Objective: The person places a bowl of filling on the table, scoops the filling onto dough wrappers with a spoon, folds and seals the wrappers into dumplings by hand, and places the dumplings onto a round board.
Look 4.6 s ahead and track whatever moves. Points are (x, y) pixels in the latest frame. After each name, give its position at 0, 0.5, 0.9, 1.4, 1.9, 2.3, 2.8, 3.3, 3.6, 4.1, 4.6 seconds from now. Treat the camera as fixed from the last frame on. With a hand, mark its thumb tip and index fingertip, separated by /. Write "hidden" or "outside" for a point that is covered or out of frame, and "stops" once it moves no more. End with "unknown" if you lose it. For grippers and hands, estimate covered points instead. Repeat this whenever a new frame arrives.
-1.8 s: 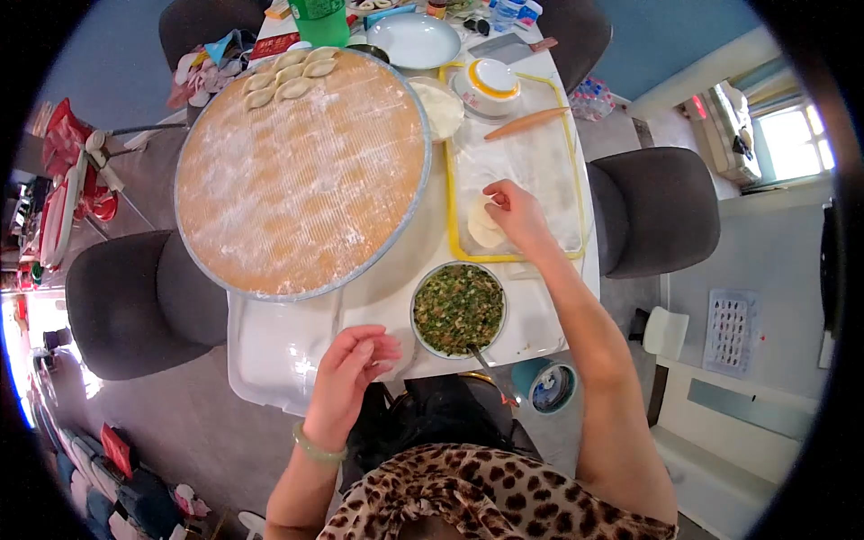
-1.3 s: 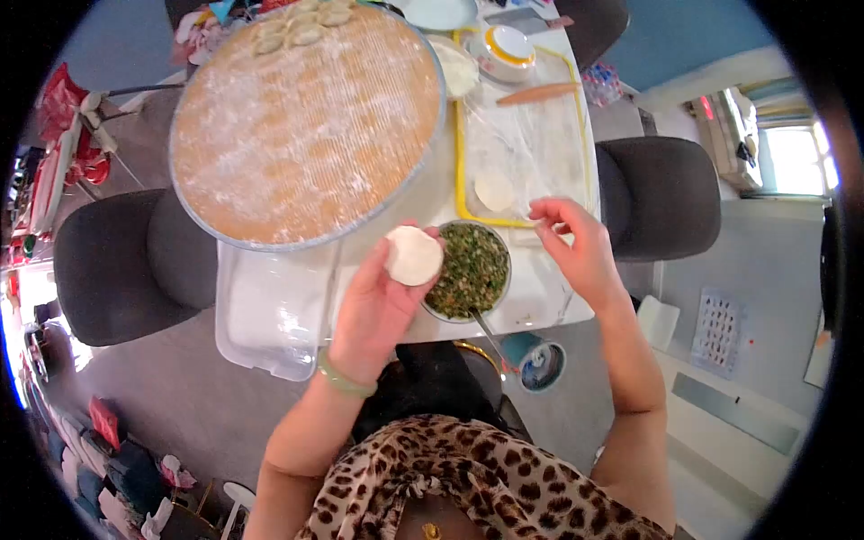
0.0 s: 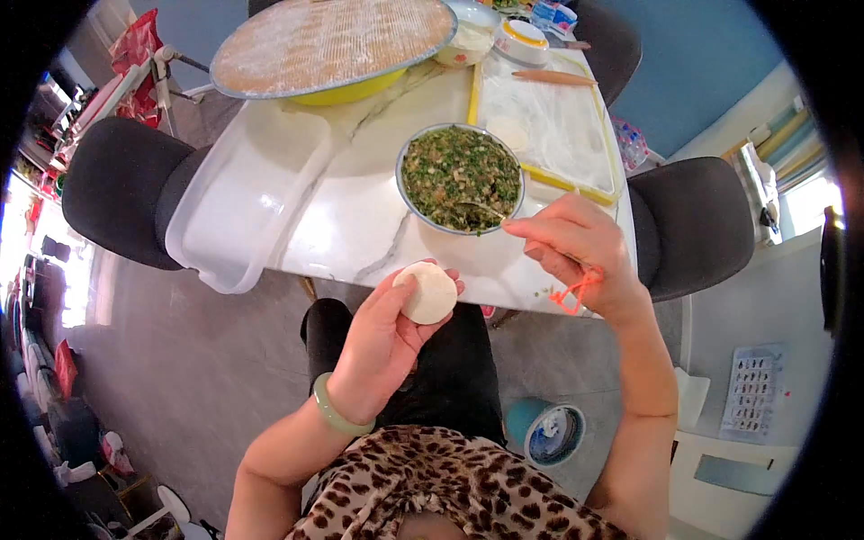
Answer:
round white dough wrapper: (425, 293) (427, 262) (426, 260) (430, 260) (439, 284) (437, 296) (425, 279) (415, 256) (416, 253) (422, 261) (420, 274)
metal spoon with orange loop: (514, 224) (494, 209) (511, 204) (504, 208) (489, 296) (463, 328) (526, 258) (482, 230) (480, 227) (459, 283) (486, 311)
left hand: (394, 253)/(419, 243) (399, 228)/(426, 215) (397, 227)/(421, 213) (386, 219)/(423, 209) (380, 237)/(434, 232) (377, 242)/(435, 241) (369, 236)/(418, 230) (362, 215)/(410, 206) (363, 211)/(410, 201) (364, 215)/(415, 204) (360, 230)/(414, 221)
right hand: (522, 234)/(506, 207) (498, 219)/(483, 198) (500, 196)/(483, 198) (528, 175)/(496, 187) (513, 281)/(490, 265) (473, 330)/(452, 318) (530, 292)/(522, 259) (479, 231)/(467, 208) (492, 220)/(474, 210) (464, 295)/(452, 268) (476, 331)/(464, 312)

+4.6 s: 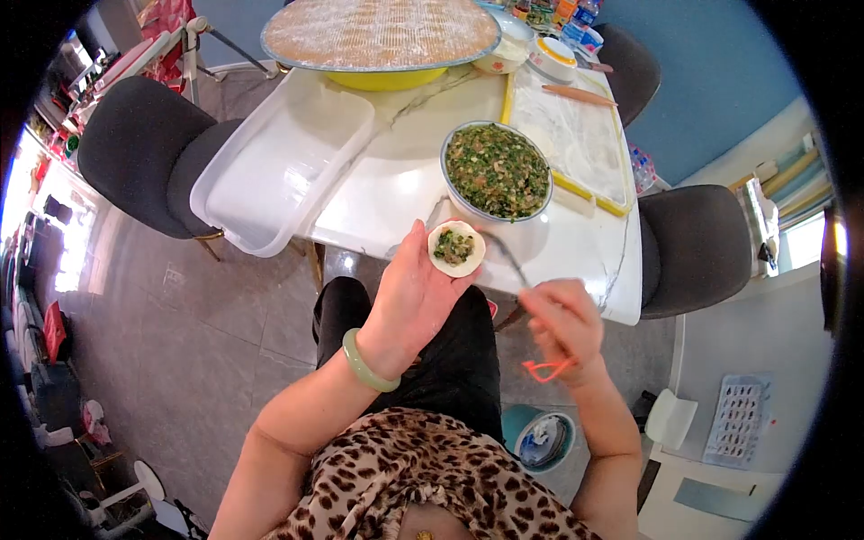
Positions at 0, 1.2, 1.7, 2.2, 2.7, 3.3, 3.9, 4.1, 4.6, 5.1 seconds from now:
round white dough wrapper: (456, 248) (456, 253) (448, 258) (468, 285) (478, 330) (471, 330) (459, 336) (463, 327) (444, 313) (444, 306)
metal spoon with orange loop: (522, 279) (527, 274) (544, 226) stops
left hand: (405, 201)/(455, 199) (400, 207)/(453, 202) (395, 213)/(445, 207) (417, 230)/(469, 234) (484, 336)/(495, 280) (464, 329)/(480, 270) (464, 338)/(472, 250) (468, 325)/(476, 268) (447, 316)/(456, 302) (437, 303)/(449, 290)
right hand: (506, 305)/(500, 282) (539, 261)/(520, 251) (560, 211)/(541, 205) (502, 295)/(514, 277) (488, 320)/(499, 310) (472, 313)/(477, 285) (471, 315)/(478, 301) (467, 313)/(480, 295) (433, 313)/(421, 272) (421, 302)/(406, 256)

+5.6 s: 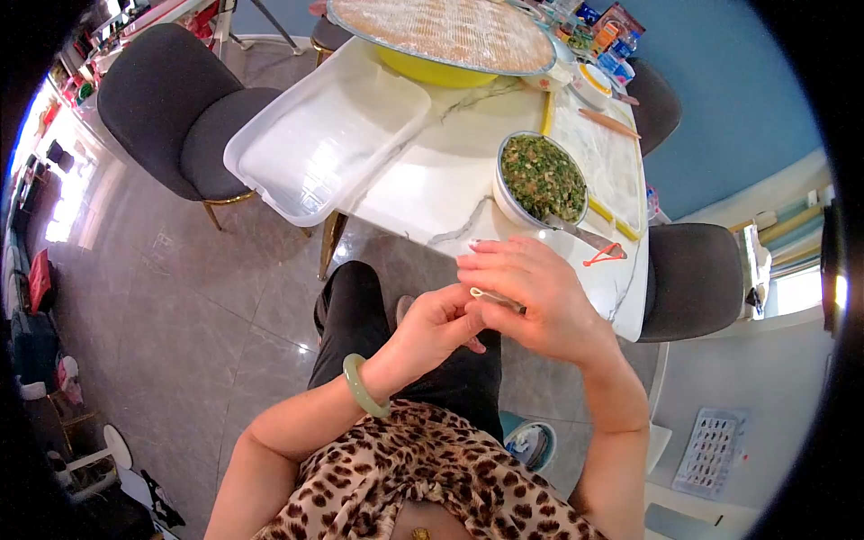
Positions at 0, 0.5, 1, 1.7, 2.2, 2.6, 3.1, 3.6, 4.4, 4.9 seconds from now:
round white dough wrapper: (493, 298) (480, 291) (505, 315) (497, 327) (490, 323) (493, 306) (501, 302) (489, 305) (472, 292) (460, 318)
left hand: (478, 291)/(488, 290) (474, 274)/(479, 252) (503, 303)/(494, 269) (500, 314)/(498, 283) (494, 310)/(492, 280) (490, 289)/(490, 260) (490, 260)/(502, 258) (475, 257)/(490, 263) (450, 224)/(486, 260) (435, 244)/(449, 246)
right hand: (469, 282)/(463, 252) (477, 302)/(487, 229) (510, 309)/(516, 256) (507, 320)/(517, 262) (492, 314)/(495, 260) (500, 295)/(496, 231) (516, 260)/(478, 232) (494, 261)/(463, 237) (499, 253)/(472, 239) (457, 282)/(446, 266)

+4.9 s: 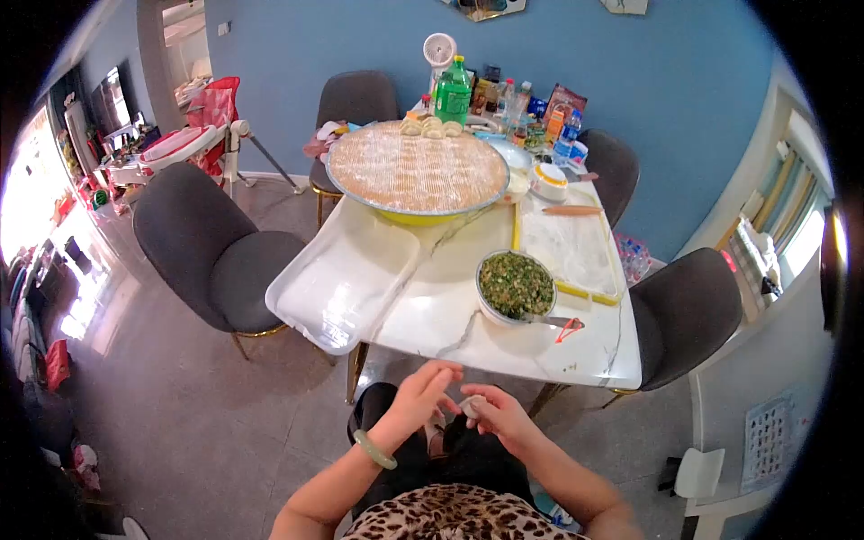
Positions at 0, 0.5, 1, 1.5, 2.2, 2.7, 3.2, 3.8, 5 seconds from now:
round white dough wrapper: (471, 406) (440, 122) (426, 124) (427, 132) stops
round white dough wrapper: hidden hidden hidden hidden (540, 245) (540, 245) (539, 246) (544, 243) (486, 358)
left hand: (436, 352)/(449, 352) (440, 286)/(445, 282) (441, 294)/(443, 287) (442, 295)/(444, 288) (423, 285)/(428, 284) (426, 284)/(430, 283) (427, 283)/(431, 285) (429, 283)/(433, 284) (451, 333)/(464, 314)
right hand: (462, 379)/(453, 369) (442, 117)/(433, 111) (418, 117)/(419, 113) (430, 106)/(432, 103) (548, 198)/(546, 196) (520, 232)/(512, 228) (528, 233)/(525, 229) (543, 228)/(543, 224) (535, 315)/(542, 287)

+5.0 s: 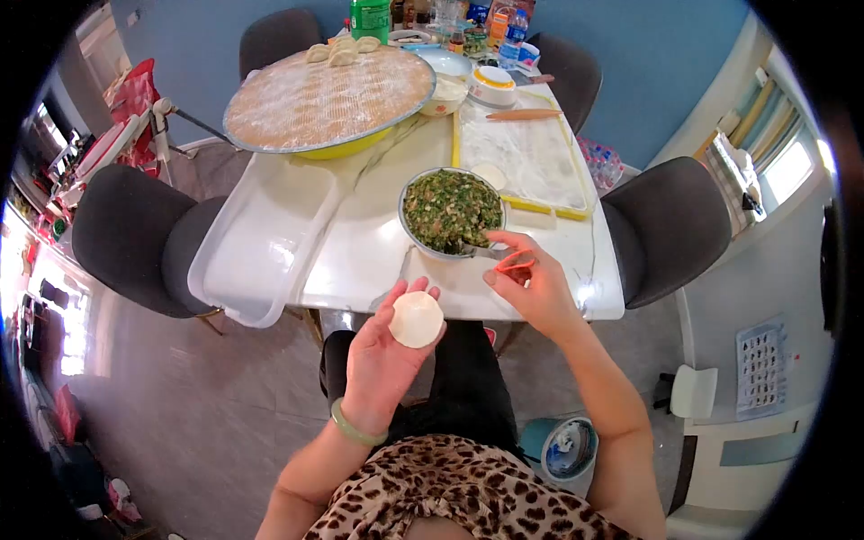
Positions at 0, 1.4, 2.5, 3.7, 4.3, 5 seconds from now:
round white dough wrapper: (416, 319) (448, 265) (447, 296) (430, 286) (436, 277) (435, 279)
metal spoon with orange loop: (497, 255) (507, 226) (475, 311) (504, 274) (503, 231) (501, 248)
left hand: (375, 288)/(393, 260) (416, 245)/(447, 238) (404, 259)/(450, 256) (385, 257)/(423, 246) (393, 249)/(430, 239) (392, 248)/(430, 239)
right hand: (479, 252)/(486, 216) (498, 221)/(486, 217) (474, 325)/(463, 305) (509, 288)/(499, 269) (505, 226)/(490, 214) (513, 233)/(493, 231)

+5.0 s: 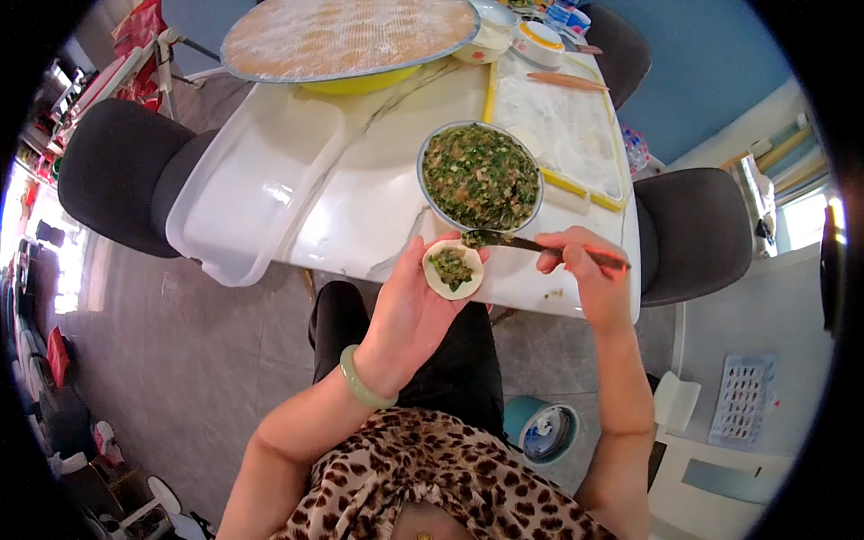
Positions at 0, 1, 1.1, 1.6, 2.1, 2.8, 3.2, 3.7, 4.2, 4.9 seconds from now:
round white dough wrapper: (452, 269) (442, 274) (439, 263) (436, 211) (435, 279) (475, 343) (473, 342) (462, 353) (459, 362) (454, 364)
metal spoon with orange loop: (539, 247) (542, 288) (545, 283) (567, 234) (533, 266) stops
left hand: (403, 218)/(450, 213) (382, 223)/(438, 216) (378, 209)/(436, 201) (375, 151)/(429, 148) (368, 219)/(431, 210) (426, 296)/(475, 295) (437, 304)/(470, 294) (455, 369)/(464, 302) (443, 362)/(462, 319) (444, 364)/(458, 315)
right hand: (553, 229)/(528, 220) (542, 303)/(535, 271) (557, 297)/(549, 262) (566, 236)/(558, 213) (536, 271)/(538, 222) (499, 328)/(504, 320) (471, 342)/(481, 337) (466, 346)/(483, 336) (463, 350)/(475, 318) (464, 350)/(476, 340)

